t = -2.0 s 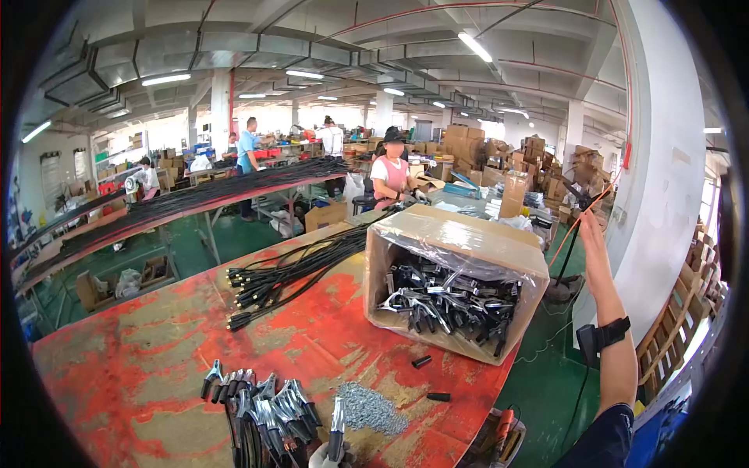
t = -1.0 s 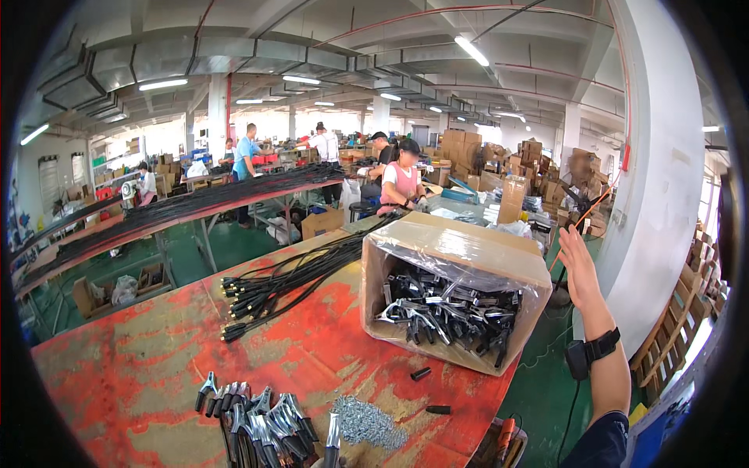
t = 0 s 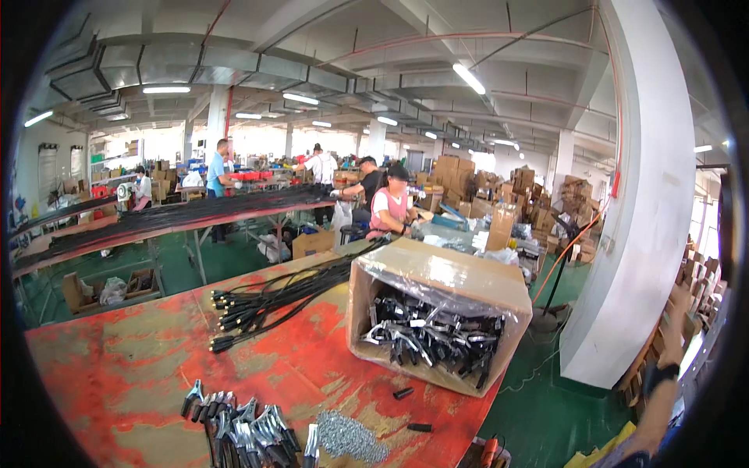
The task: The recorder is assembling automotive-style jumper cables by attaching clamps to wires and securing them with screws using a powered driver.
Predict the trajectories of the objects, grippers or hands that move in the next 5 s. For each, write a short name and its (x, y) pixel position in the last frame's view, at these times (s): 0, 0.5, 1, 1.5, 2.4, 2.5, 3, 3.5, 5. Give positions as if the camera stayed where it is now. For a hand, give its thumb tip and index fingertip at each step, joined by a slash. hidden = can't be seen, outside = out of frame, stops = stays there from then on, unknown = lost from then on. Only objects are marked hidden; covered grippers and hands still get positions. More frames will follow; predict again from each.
metal clamp with black grip: (311, 447) (318, 442) (315, 450) (309, 460) (325, 457) (322, 459) (323, 455) (324, 459) (359, 464)

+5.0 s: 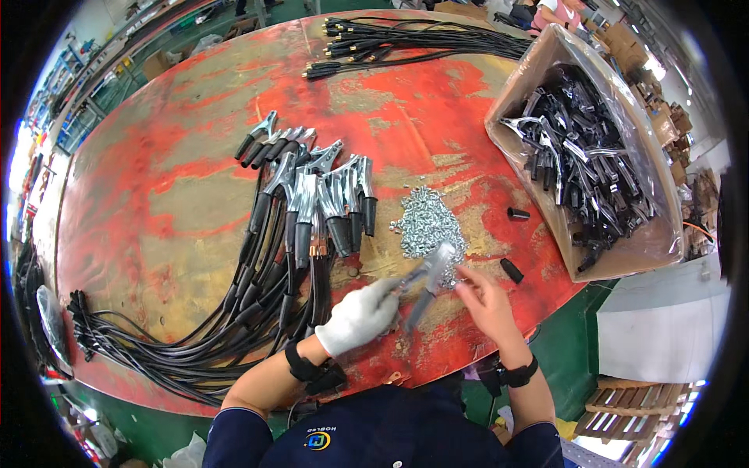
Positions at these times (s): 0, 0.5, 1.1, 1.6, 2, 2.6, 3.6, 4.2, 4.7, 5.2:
metal clamp with black grip: (428, 284) (406, 266) (422, 268) (418, 269) (418, 270) (403, 273) (405, 269) (421, 271) stops
left hand: (393, 302)/(399, 283) (386, 289)/(396, 281) (389, 292)/(397, 286) (387, 293)/(397, 281) (388, 293)/(397, 281) (378, 294)/(387, 285) (378, 292)/(387, 285) (388, 293)/(397, 285) stops
right hand: (454, 290)/(451, 283) (443, 292)/(447, 288) (398, 284)/(402, 275) (396, 285)/(400, 277) (425, 277)/(411, 266) (387, 289)/(390, 276) (386, 286)/(392, 274) (394, 291)/(404, 281) (410, 302)/(404, 285) (411, 300)/(408, 287)

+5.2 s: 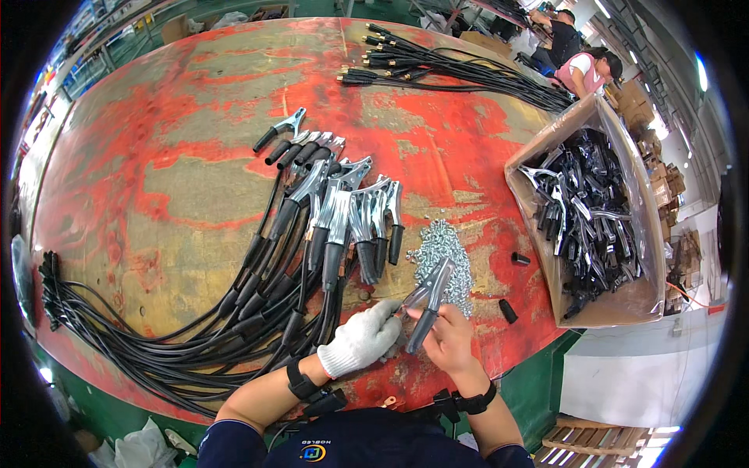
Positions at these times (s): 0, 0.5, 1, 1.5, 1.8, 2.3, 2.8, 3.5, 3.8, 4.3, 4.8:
metal clamp with black grip: (429, 304) (406, 287) (339, 191) stops
metal clamp with black grip: hidden hidden hidden hidden (576, 269) (513, 354) (494, 341) (453, 355) stops
black cable with copper lug: hidden hidden hidden (368, 414) (384, 408) (385, 402) (383, 356) (408, 344) (408, 347) (414, 349) (415, 349)
left hand: (395, 323)/(398, 313) (379, 318)/(382, 288) (255, 270)/(255, 258) (340, 408)/(338, 395) (375, 417)/(364, 405) (374, 417)/(360, 403) (375, 361)/(370, 346) (409, 354)/(404, 335) (410, 357)/(407, 345) (408, 358)/(408, 349) (410, 357)/(405, 352)
right hand: (417, 331)/(417, 318) (443, 336)/(448, 337) (503, 322)/(511, 305) (556, 263)/(575, 251) (575, 276)/(588, 264) (528, 354)/(517, 340) (512, 338)/(492, 317) (453, 360)/(460, 329) (450, 361)/(460, 328) (457, 366)/(461, 332) (468, 357)/(462, 333)

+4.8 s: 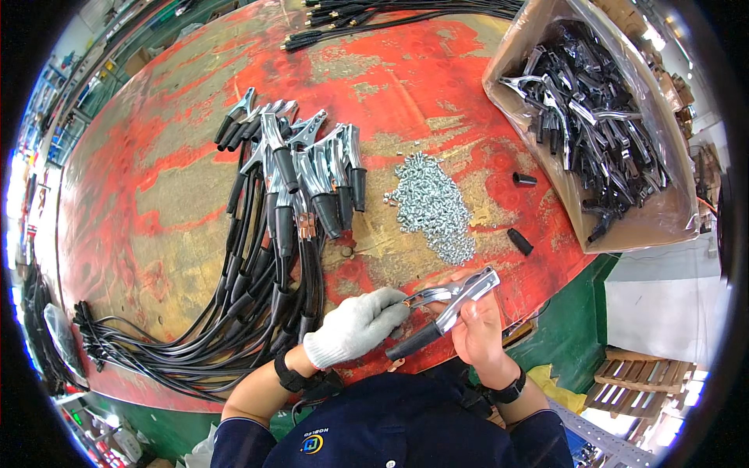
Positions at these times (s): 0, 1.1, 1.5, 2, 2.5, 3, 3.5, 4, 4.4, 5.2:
metal clamp with black grip: (447, 308) (397, 263) (434, 298) (443, 305) (391, 262) (400, 269) (404, 268) (411, 266) stops
black cable with copper lug: (407, 301) (397, 300) (393, 300) (399, 306) hidden hidden hidden (385, 281) stops
left hand: (403, 311)/(402, 305) (380, 284)/(386, 284) (390, 312)/(392, 297) (395, 317)/(397, 290) (374, 293)/(384, 277) (381, 287)/(387, 277) (382, 287)/(389, 277) (386, 290)/(388, 277) (387, 292)/(389, 278) unknown
right hand: (464, 304)/(457, 276) (435, 244)/(439, 241) (432, 258)/(429, 256) (431, 289)/(420, 288) (442, 264)/(442, 256) (439, 267)/(441, 260) (446, 267)/(448, 261) (391, 285)/(394, 275) (393, 283)/(397, 272) (394, 294)/(392, 280)

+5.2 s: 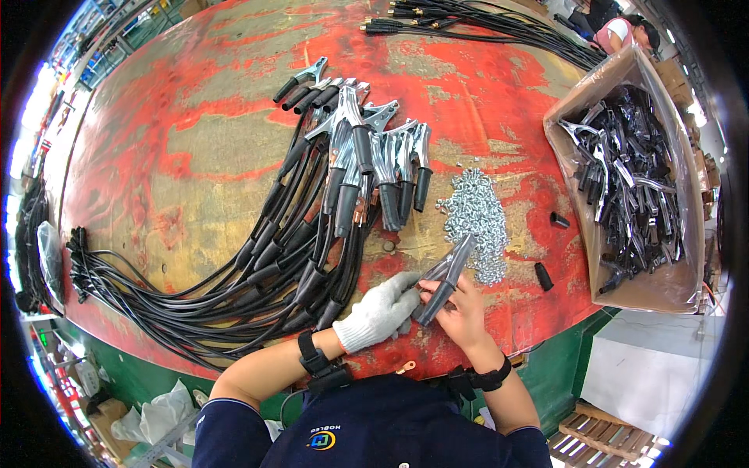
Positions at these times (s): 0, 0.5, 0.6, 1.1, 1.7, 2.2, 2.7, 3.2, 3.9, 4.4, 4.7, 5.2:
metal clamp with black grip: (447, 277) (448, 278) (448, 278) (447, 278) (446, 279) (446, 278) (446, 278) (447, 277) (447, 278) (447, 276) (437, 295) (431, 269)
right hand: (422, 298)/(425, 284) (424, 289)/(430, 280) (424, 288)/(431, 281) (425, 289)/(431, 282) (423, 289)/(428, 281) (427, 286)/(430, 280) (426, 288)/(430, 281) (425, 287)/(430, 278) (428, 290)/(432, 280) (431, 299)/(423, 285) (430, 306)/(426, 292) (414, 282)/(412, 266)

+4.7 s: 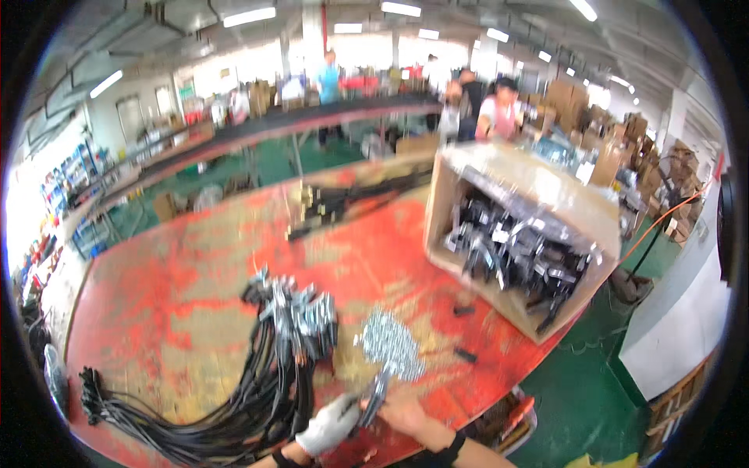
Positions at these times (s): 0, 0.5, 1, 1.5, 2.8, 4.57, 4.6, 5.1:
metal clamp with black grip: (376, 397) (358, 378) (335, 363) (352, 379) (366, 360) (360, 364) (361, 365) (278, 328)
left hand: (359, 407)/(360, 399) (350, 404)/(360, 392) (330, 392)/(339, 382) (343, 396)/(349, 390) (344, 384)/(346, 373) (338, 383)/(336, 371) (337, 383)/(335, 371) (296, 352)/(283, 337)
right hand: (373, 406)/(367, 397) (357, 394)/(353, 384) (375, 382)/(373, 377) (402, 392)/(403, 388) (352, 377)/(347, 366) (363, 388)/(349, 374) (363, 388)/(349, 375) (360, 389)/(363, 384)

